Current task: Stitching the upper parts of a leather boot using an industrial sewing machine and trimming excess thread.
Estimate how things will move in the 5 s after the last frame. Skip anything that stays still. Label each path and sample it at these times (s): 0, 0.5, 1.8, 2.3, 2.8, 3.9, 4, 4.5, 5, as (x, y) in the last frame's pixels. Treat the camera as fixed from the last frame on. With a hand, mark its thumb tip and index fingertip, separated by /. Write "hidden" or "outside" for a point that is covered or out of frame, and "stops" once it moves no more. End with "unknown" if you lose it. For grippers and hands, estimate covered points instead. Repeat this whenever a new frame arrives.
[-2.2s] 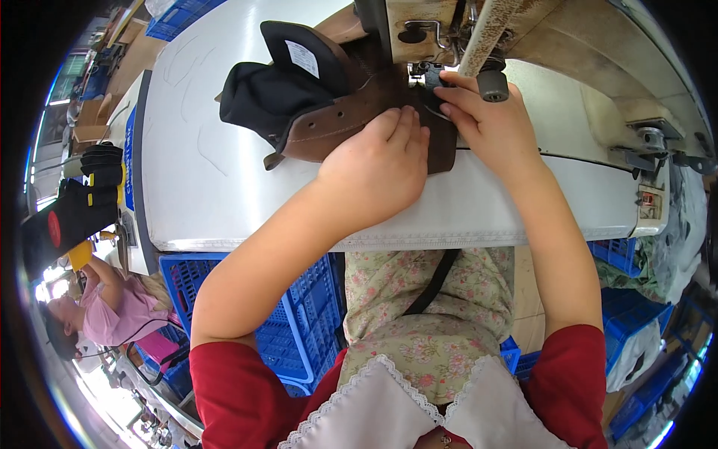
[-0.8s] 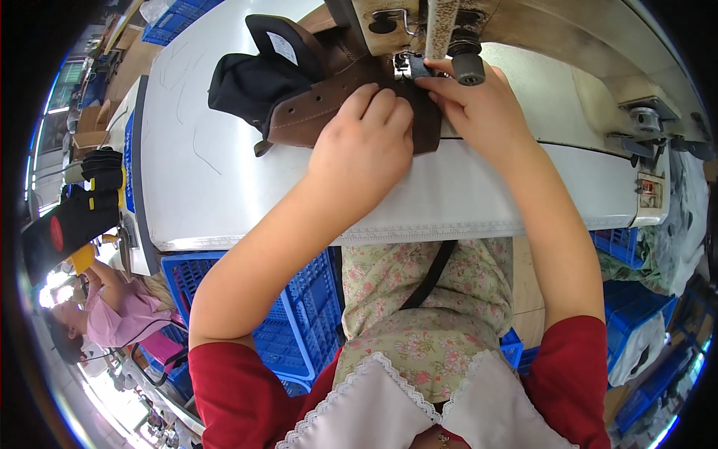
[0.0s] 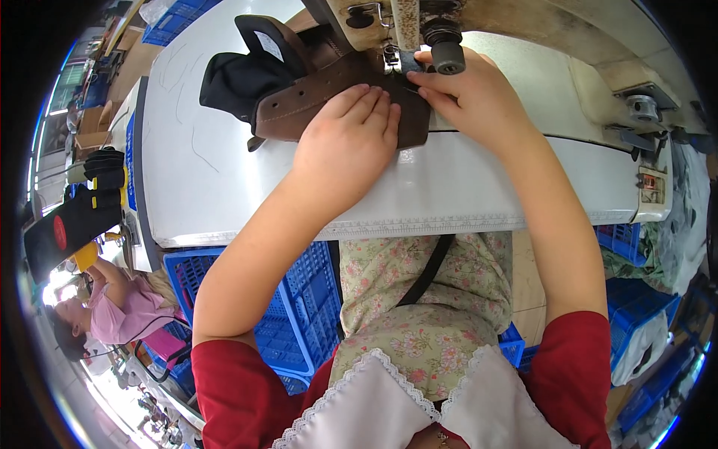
orange-handled thread snips: (650, 183) (650, 183) (542, 118) (435, 79) (422, 74) hidden hidden hidden (597, 162)
left hand: (377, 135)/(388, 106) (385, 132)/(396, 102) (379, 135)/(396, 109) (392, 133)/(401, 109) (390, 134)/(402, 110) (392, 135)/(402, 110) (392, 134)/(402, 110) (390, 133)/(400, 112) (381, 131)/(394, 112)
right hand: (427, 91)/(413, 76) (426, 100)/(415, 79) (535, 134)/(542, 125) (434, 82)/(445, 68) (436, 75)/(434, 63) (428, 77)/(442, 63) (428, 76)/(444, 64) (421, 65)/(434, 59) (590, 166)/(602, 140)

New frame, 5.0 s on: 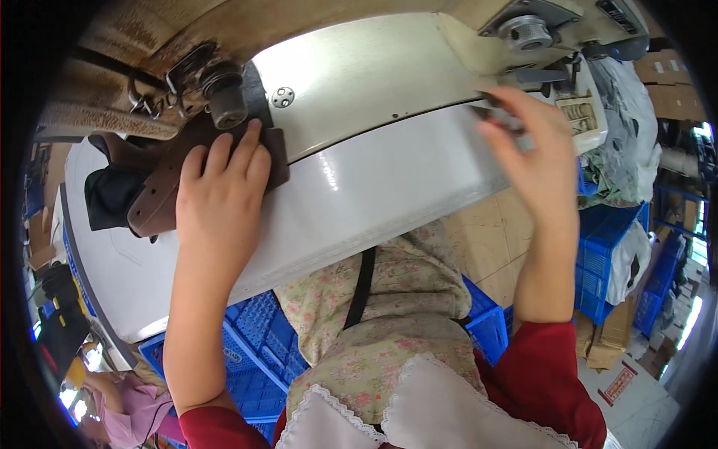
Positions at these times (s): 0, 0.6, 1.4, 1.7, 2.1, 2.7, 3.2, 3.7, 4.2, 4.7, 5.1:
brown leather boot upper with black lining: (171, 174) (182, 163) (184, 160) (185, 152) (180, 141) (179, 137) (172, 126) (169, 114) (175, 122) (180, 103) (182, 97)
orange-handled thread snips: (501, 119) (581, 126) stops
left hand: (250, 179)/(256, 154) (262, 178)/(265, 148) (259, 186)/(258, 148) (259, 179)/(252, 147) (251, 176)/(254, 151) (247, 176)/(254, 148) (232, 172)/(246, 141) (228, 167)/(238, 135) (255, 159)/(252, 133) (240, 150)/(245, 121) (238, 157)/(249, 128)
right hand: (495, 126)/(501, 92) (530, 123)/(507, 83) (308, 99)/(263, 109) (312, 96)/(268, 101) (316, 92)/(266, 98) (322, 92)/(275, 101) (306, 98)/(270, 100) (297, 97)/(265, 101) (295, 97)/(264, 106) (307, 94)/(265, 98) (309, 90)/(266, 94)

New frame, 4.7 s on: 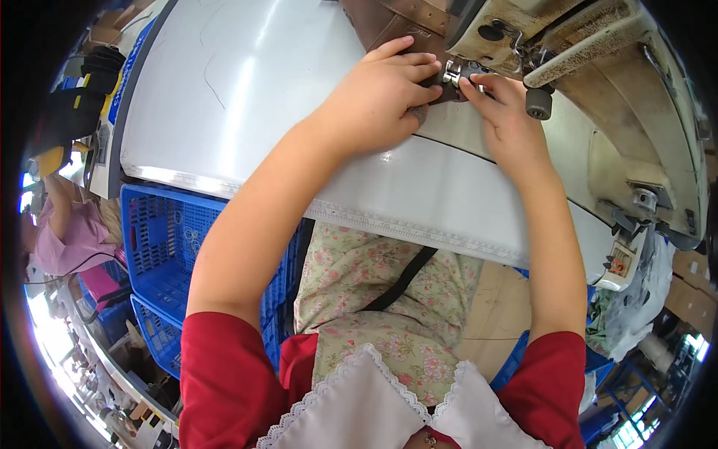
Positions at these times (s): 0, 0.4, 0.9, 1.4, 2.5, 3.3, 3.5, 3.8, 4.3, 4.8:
brown leather boot upper with black lining: (398, 22) (403, 20) (408, 20) (411, 13) (409, 7) (371, 15) (371, 18) (372, 17) (377, 5) (365, 2)
left hand: (418, 103)/(438, 87) (410, 106)/(438, 94) (411, 104)/(434, 92) (418, 96)/(437, 83) (413, 93)/(431, 86) (404, 97)/(420, 89) (406, 97)/(419, 88) (406, 96)/(421, 88) (401, 95)/(426, 84) (385, 63)/(419, 56)
right hand: (488, 110)/(462, 86) (490, 109)/(464, 84) (492, 108)/(465, 84) (492, 103)/(466, 79) (490, 109)/(469, 79) (471, 108)/(469, 106) (471, 107)/(464, 100) (470, 107)/(463, 98) (483, 119)/(480, 109) (697, 230)/(686, 220)

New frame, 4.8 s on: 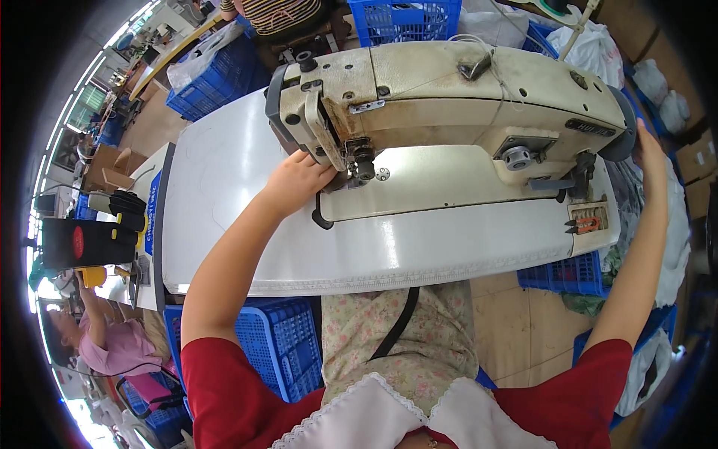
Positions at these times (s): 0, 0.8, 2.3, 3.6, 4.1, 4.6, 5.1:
brown leather boot upper with black lining: (288, 144) (297, 147) hidden (287, 152) (287, 150) (240, 180) (230, 186)
orange-handled thread snips: (583, 224) (583, 224) (577, 223) (306, 212) (361, 205) (310, 206) (299, 205)
left hand: (318, 179)/(337, 163) (327, 176)/(341, 166) (313, 180)/(324, 166) (346, 192)/(342, 167) (334, 194)/(327, 166) (272, 229)/(270, 200) (252, 241)/(254, 208)
right hand: (645, 123)/(635, 127) (624, 161)/(626, 159) (583, 230)/(578, 216) (306, 202)/(344, 141) (353, 188)/(356, 159) (328, 211)/(318, 193) (313, 211)/(307, 193)

